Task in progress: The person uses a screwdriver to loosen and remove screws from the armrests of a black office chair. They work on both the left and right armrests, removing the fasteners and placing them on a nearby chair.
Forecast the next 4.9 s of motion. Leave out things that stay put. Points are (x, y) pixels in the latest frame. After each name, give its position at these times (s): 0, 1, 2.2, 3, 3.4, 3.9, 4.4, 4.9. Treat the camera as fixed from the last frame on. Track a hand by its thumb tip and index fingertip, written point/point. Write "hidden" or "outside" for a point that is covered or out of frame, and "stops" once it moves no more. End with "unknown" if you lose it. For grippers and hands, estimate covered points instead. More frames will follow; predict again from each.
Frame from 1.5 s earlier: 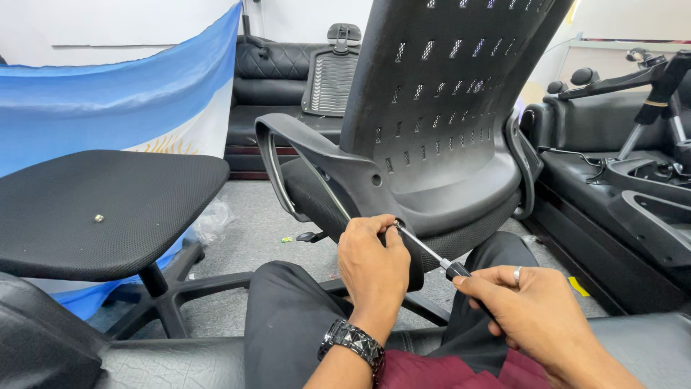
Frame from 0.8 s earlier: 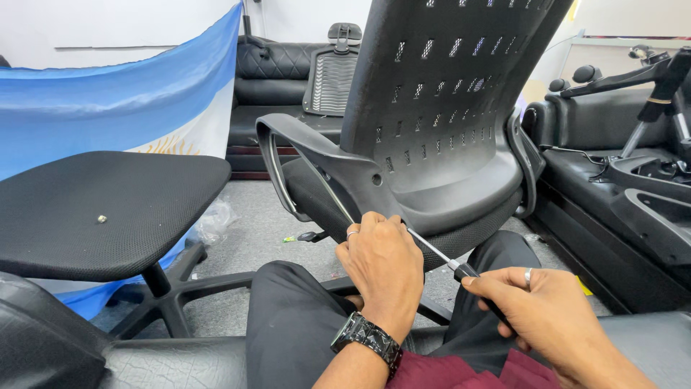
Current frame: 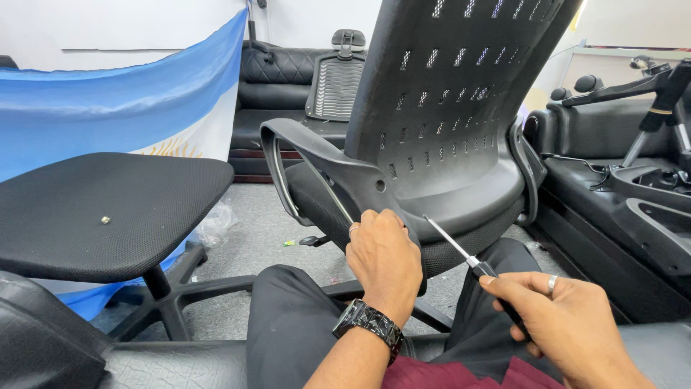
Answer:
black-handled screwdriver: (479, 268) (564, 247) (648, 349) (458, 263) (460, 256) (457, 256) (458, 264) (450, 268)
black office chair with perforated backrest: (430, 161) (430, 161) (430, 161) (443, 148) (433, 154) (423, 158) (411, 157) (393, 156)
left hand: (404, 232)/(399, 229) (519, 245)/(526, 255) (559, 287)/(557, 287) (409, 220)/(317, 194) (406, 248)/(314, 196) (341, 239)/(281, 199) (320, 228)/(271, 201) (274, 224)/(273, 219)
right hand: (491, 283)/(496, 295) (531, 252)/(520, 254) (625, 357)/(637, 382) (468, 261)/(456, 278) (470, 255)/(461, 287) (472, 262)/(464, 293) (472, 264)/(465, 299) (467, 269)/(457, 294)

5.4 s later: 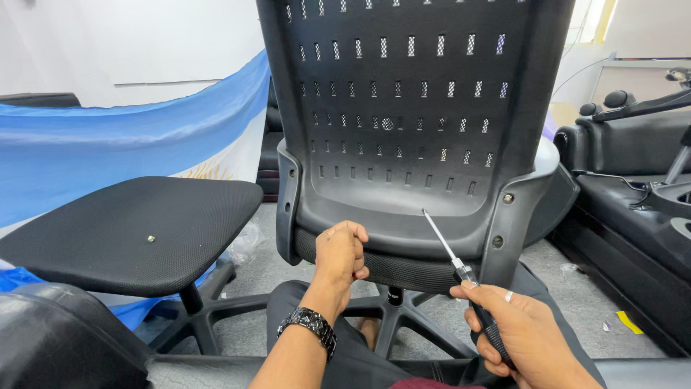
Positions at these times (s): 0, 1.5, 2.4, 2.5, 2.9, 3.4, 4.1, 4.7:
black-handled screwdriver: (468, 280) (467, 243) (473, 249) (472, 249) (468, 250) (471, 249) (459, 243) (462, 243)
small metal screw: (509, 198) (509, 198) (492, 206) (492, 206) (492, 207) (491, 207) stops
left hand: (352, 236)/(365, 237) (472, 255)/(460, 266) (481, 261)/(465, 265) (481, 261)/(467, 267) (470, 259)/(460, 269) (478, 259)/(464, 266) (466, 257)/(455, 272) (468, 257)/(453, 264)
right hand: (472, 282)/(461, 300) (516, 190)/(495, 212) (513, 178)/(488, 206) (513, 179)/(488, 206) (513, 179)/(489, 207) (511, 180)/(487, 208) (489, 189)/(488, 221) (508, 182)/(505, 195)

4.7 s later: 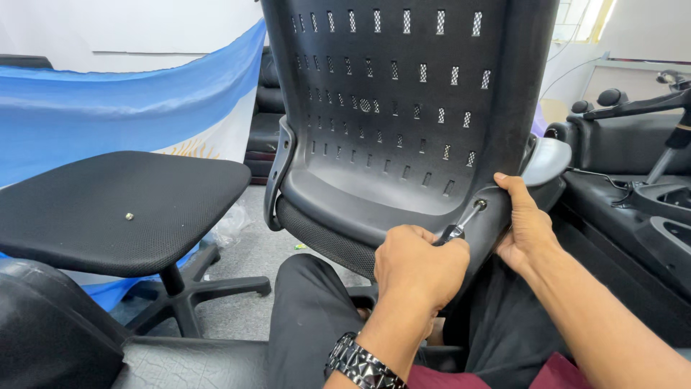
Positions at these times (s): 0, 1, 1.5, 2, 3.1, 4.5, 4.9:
black-handled screwdriver: (451, 233) (440, 233) (455, 237) (451, 238) (450, 224) (452, 241) (451, 250)
black office chair with perforated backrest: (396, 168) (402, 168) (415, 168) (410, 171) stops
small metal screw: (480, 204) (482, 210) (493, 212) (488, 213) stops
left hand: (457, 248)/(441, 254) (448, 241)/(423, 244) (455, 236)/(444, 260) (455, 243)/(428, 258) (444, 236)/(433, 250) (453, 235)/(443, 252) (451, 259)/(445, 273)
right hand: (499, 175)/(494, 189) (501, 183)/(499, 199) (511, 184)/(511, 201) (508, 184)/(505, 203) stops

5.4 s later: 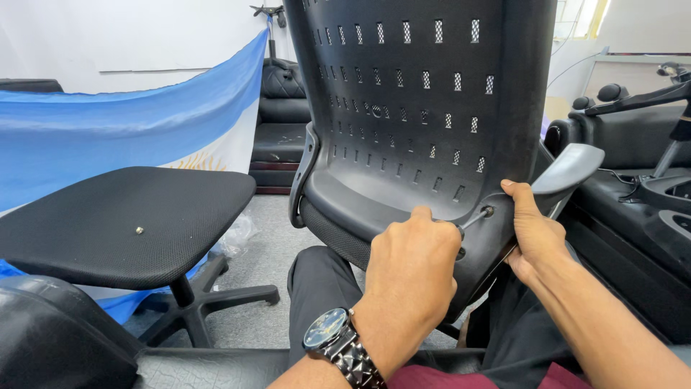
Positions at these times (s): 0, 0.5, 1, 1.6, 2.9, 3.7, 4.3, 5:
black-handled screwdriver: (456, 231) (481, 216) (449, 229) (459, 234) (466, 233) (470, 239) (476, 235) (465, 229)
left hand: (437, 265)/(442, 257) (480, 259)/(484, 253) (465, 232)/(444, 243) (463, 244)/(442, 248) (471, 251)/(454, 246) (482, 258)/(462, 252) (491, 259)/(477, 256) (471, 235)/(462, 250)
right hand: (506, 183)/(504, 202) (508, 182)/(504, 203) (507, 182)/(503, 202) (508, 185)/(504, 203) (494, 201)/(494, 207) (498, 201)/(485, 210) (491, 197)/(480, 213) (493, 199)/(479, 209)

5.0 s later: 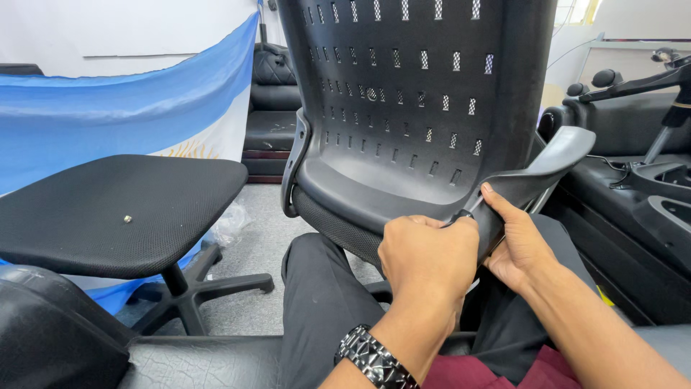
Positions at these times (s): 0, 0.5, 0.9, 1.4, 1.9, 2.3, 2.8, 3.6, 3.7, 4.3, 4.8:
black-handled screwdriver: (460, 218) (463, 220) (467, 221) (466, 226) (462, 226) (461, 233) (469, 229) (467, 219) (471, 219) (455, 235) (472, 232)
left hand: (466, 225)/(456, 240) (459, 251)/(450, 246) (465, 237)/(457, 231) (472, 231)/(463, 242) (468, 235)/(459, 242) (476, 246)/(450, 239) (482, 257)/(461, 261) (466, 219)/(468, 240) (469, 228)/(468, 254) (461, 244)/(441, 242) (465, 264)/(459, 253)
right hand: (487, 188)/(473, 199) (485, 192)/(471, 203) (486, 191)/(472, 202) (488, 194)/(477, 202) (483, 201)/(484, 221) (475, 202)/(470, 212) (499, 197)/(494, 215) (488, 188)/(484, 193) (488, 190)/(484, 195) (490, 193)/(485, 199) (488, 194)/(483, 200)

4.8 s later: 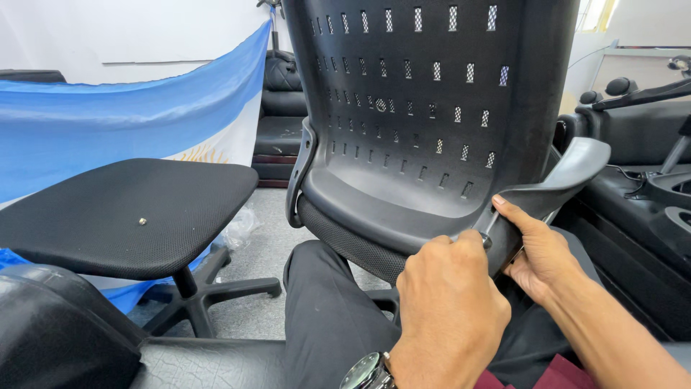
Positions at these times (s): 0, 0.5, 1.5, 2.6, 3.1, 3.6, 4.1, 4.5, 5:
black-handled screwdriver: (484, 240) (478, 237) (483, 230) (480, 236) (469, 238) (468, 229) (478, 230) (473, 230) (460, 237)
left hand: (476, 273)/(470, 261) (490, 248)/(475, 258) (492, 244)/(482, 249) (489, 263)/(468, 263) (465, 233)/(460, 260) (473, 237)/(461, 254) (482, 264)/(468, 258) (463, 275)/(464, 257) (454, 231)/(439, 248)
right hand: (499, 201)/(494, 207) (500, 203)/(491, 206) (491, 215)/(497, 199) (543, 166)/(515, 190) stops

